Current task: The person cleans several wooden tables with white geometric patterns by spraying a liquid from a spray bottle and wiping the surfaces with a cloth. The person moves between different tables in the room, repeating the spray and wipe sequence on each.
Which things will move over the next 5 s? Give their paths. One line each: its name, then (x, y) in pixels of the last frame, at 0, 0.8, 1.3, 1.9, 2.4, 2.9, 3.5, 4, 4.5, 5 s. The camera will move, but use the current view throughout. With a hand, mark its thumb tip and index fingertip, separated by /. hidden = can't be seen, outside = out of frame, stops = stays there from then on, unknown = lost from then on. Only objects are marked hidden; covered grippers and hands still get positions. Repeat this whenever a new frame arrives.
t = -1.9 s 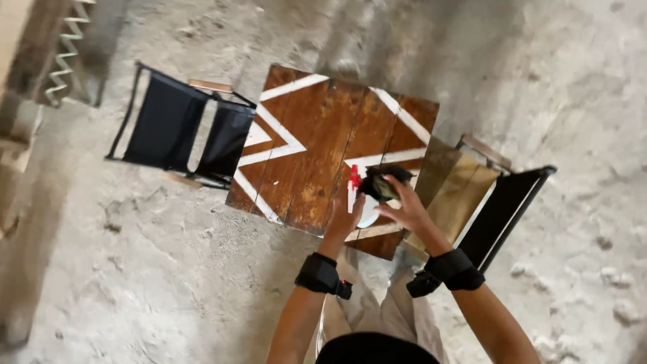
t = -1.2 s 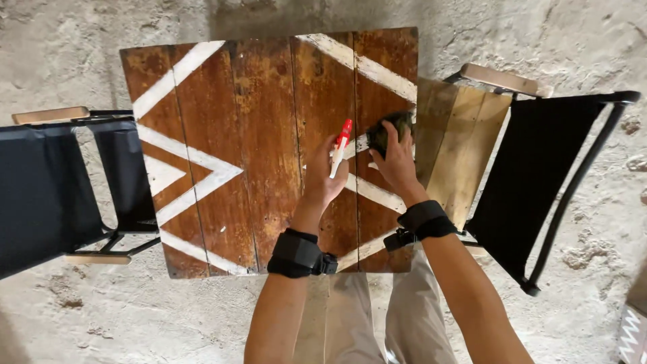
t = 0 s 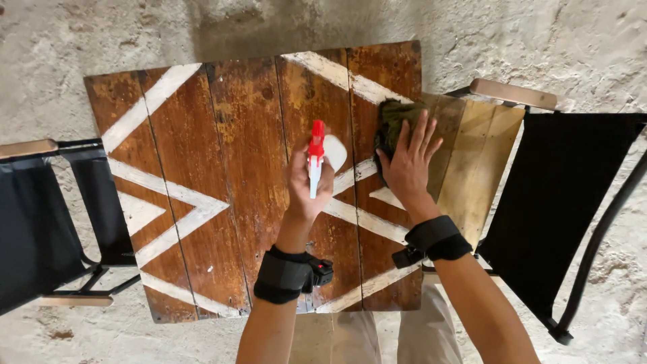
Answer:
white spray bottle with red nozzle: (321, 158) (318, 155) (318, 155) (321, 156) (326, 166) (325, 167) (326, 165) (325, 163) (325, 165) (333, 229)
dark olive green cloth: (399, 126) (366, 62) (407, 86) (376, 118) (396, 73) (366, 105) (380, 66) (407, 93) (373, 116) (393, 153)
left hand: (299, 161)/(316, 136) (318, 157)/(321, 127) (319, 155)/(316, 126) (321, 159)/(322, 133) (329, 167)/(327, 138) (325, 164)/(323, 137) (330, 166)/(330, 142) (327, 163)/(328, 135) (331, 165)/(326, 136) (334, 231)/(338, 214)
right hand: (379, 152)/(405, 121) (349, 95)/(351, 58) (394, 111)/(398, 76) (364, 157)/(356, 124) (377, 100)/(381, 62) (360, 146)/(346, 116) (357, 101)/(352, 67) (398, 123)/(397, 88) (359, 152)/(352, 125) (378, 183)/(379, 151)

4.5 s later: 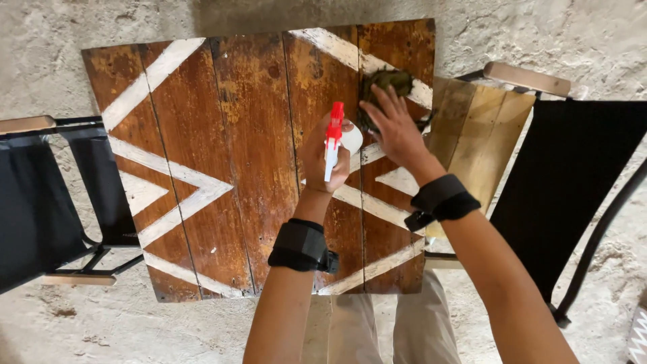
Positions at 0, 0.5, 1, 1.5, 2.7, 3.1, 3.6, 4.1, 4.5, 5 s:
white spray bottle with red nozzle: (337, 143) (341, 209) (343, 205) (328, 200) (330, 197) (328, 202) (330, 200) (336, 217) (334, 220) (335, 231)
dark olive green cloth: (385, 94) (404, 133) (407, 133) (409, 172) (413, 115) (380, 186) (411, 147) (393, 221) (408, 162) (396, 219)
left hand: (343, 142)/(339, 112) (342, 211)/(346, 194) (348, 215)/(344, 197) (326, 195)/(328, 176) (326, 201)/(332, 178) (327, 198)/(332, 179) (330, 203)/(333, 183) (336, 218)/(333, 193) (333, 222)/(332, 198) (335, 233)/(337, 212)
right hand: (369, 132)/(363, 103) (386, 164)/(390, 131) (389, 163)/(391, 131) (405, 190)/(398, 166) (399, 130)/(399, 98) (377, 209)/(357, 188) (394, 160)/(398, 130) (389, 241)/(369, 218) (395, 178)/(394, 149) (395, 241)/(376, 215)

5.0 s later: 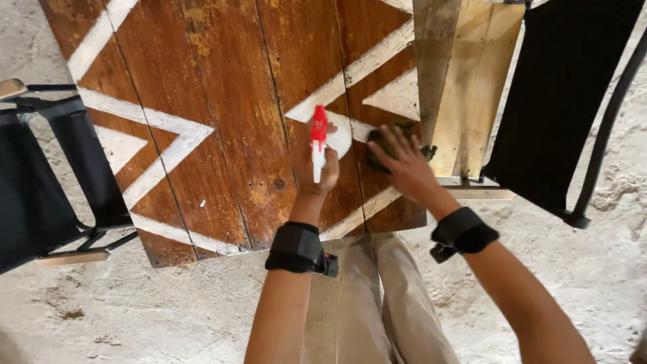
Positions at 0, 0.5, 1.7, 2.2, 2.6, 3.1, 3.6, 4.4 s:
white spray bottle with red nozzle: (325, 142) (330, 188) (341, 236) (342, 250) (346, 252) (256, 235) (250, 222) (241, 233)
dark olive green cloth: (392, 145) (390, 113) (386, 193) (413, 188) (393, 208) (351, 203) (344, 217) (325, 209)
left hand: (325, 146)/(323, 116) (330, 190)/(335, 170) (340, 237)/(343, 221) (342, 253)/(333, 226) (345, 254)/(340, 234) (259, 237)/(254, 220) (250, 224)/(249, 208) (245, 232)/(235, 212)
right hand: (395, 171)/(371, 143) (391, 136)/(365, 104) (381, 212)/(358, 192) (404, 205)/(399, 180) (383, 225)/(375, 201) (337, 218)/(332, 193) (347, 238)/(325, 222) (324, 231)/(306, 210)

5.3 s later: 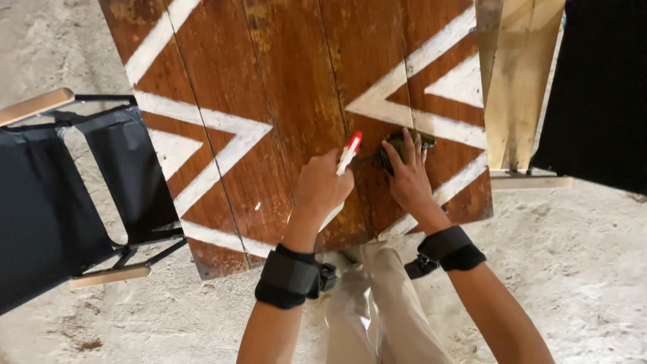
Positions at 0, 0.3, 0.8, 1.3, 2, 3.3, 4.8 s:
white spray bottle with red nozzle: (342, 170) (320, 106) (296, 47) (300, 37) (298, 41) (294, 42) (337, 209)
dark olive green cloth: (402, 151) (399, 117) (390, 38) outside outside outside (377, 177)
left hand: (345, 163)/(342, 157) (324, 111)/(319, 98) (289, 44)/(288, 21) (297, 45)/(297, 1) (295, 46)/(289, 6) (292, 49)/(287, 6) (336, 208)/(332, 185)
right hand: (387, 171)/(386, 143) (389, 139)/(384, 107) (380, 63)/(371, 23) outside (357, 26)/(327, 1) (358, 10)/outside (366, 200)/(352, 172)

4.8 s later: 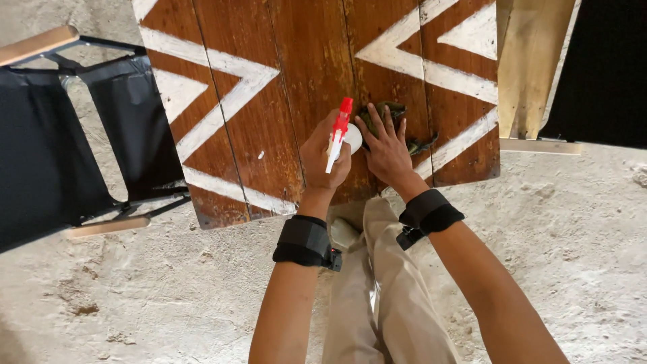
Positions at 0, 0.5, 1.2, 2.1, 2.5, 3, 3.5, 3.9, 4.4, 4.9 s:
white spray bottle with red nozzle: (342, 136) (373, 163) (345, 141) (312, 126) (278, 64) (220, 3) outside outside outside outside
dark olive green cloth: (382, 122) (412, 155) (415, 89) (416, 92) (415, 84) (367, 32) outside outside outside outside
left hand: (340, 137)/(338, 109) (376, 159)/(369, 138) (357, 141)/(342, 112) (316, 115)/(314, 109) (283, 67)/(274, 57) (226, 10)/outside outside outside outside outside
right hand: (370, 148)/(358, 116) (395, 178)/(389, 151) (398, 112)/(398, 77) (398, 114)/(397, 79) (397, 109)/(398, 74) (357, 61)/(349, 20) (330, 16)/outside outside outside outside

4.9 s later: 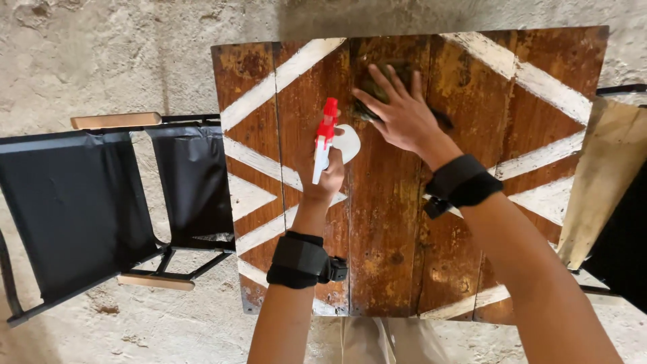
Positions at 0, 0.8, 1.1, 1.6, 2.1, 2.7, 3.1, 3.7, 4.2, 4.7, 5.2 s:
white spray bottle with red nozzle: (332, 142) (325, 155) (316, 163) (317, 182) (317, 190) (319, 199) (327, 233) (326, 272) (327, 298) (327, 331) (322, 352)
dark olive green cloth: (390, 89) (367, 86) (389, 143) (409, 113) (383, 189) (385, 150) (385, 233) (409, 197) (379, 264) (415, 255) (368, 295)
left hand: (328, 148)/(329, 114) (322, 157)/(321, 127) (314, 168)/(313, 140) (317, 187)/(310, 155) (316, 192)/(307, 166) (320, 199)/(312, 173) (328, 229)/(322, 206) (326, 271)/(323, 249) (327, 298)/(324, 278) (323, 332)/(323, 316) (322, 350)/(317, 336)
right hand: (368, 124)/(354, 89) (354, 115)/(341, 79) (376, 171)/(362, 143) (385, 128)/(383, 100) (377, 214)/(358, 186) (372, 166)/(362, 137) (380, 256)/(364, 226) (388, 210)/(392, 182) (375, 282)/(358, 260) (394, 266)/(398, 244) (367, 312)/(352, 293)

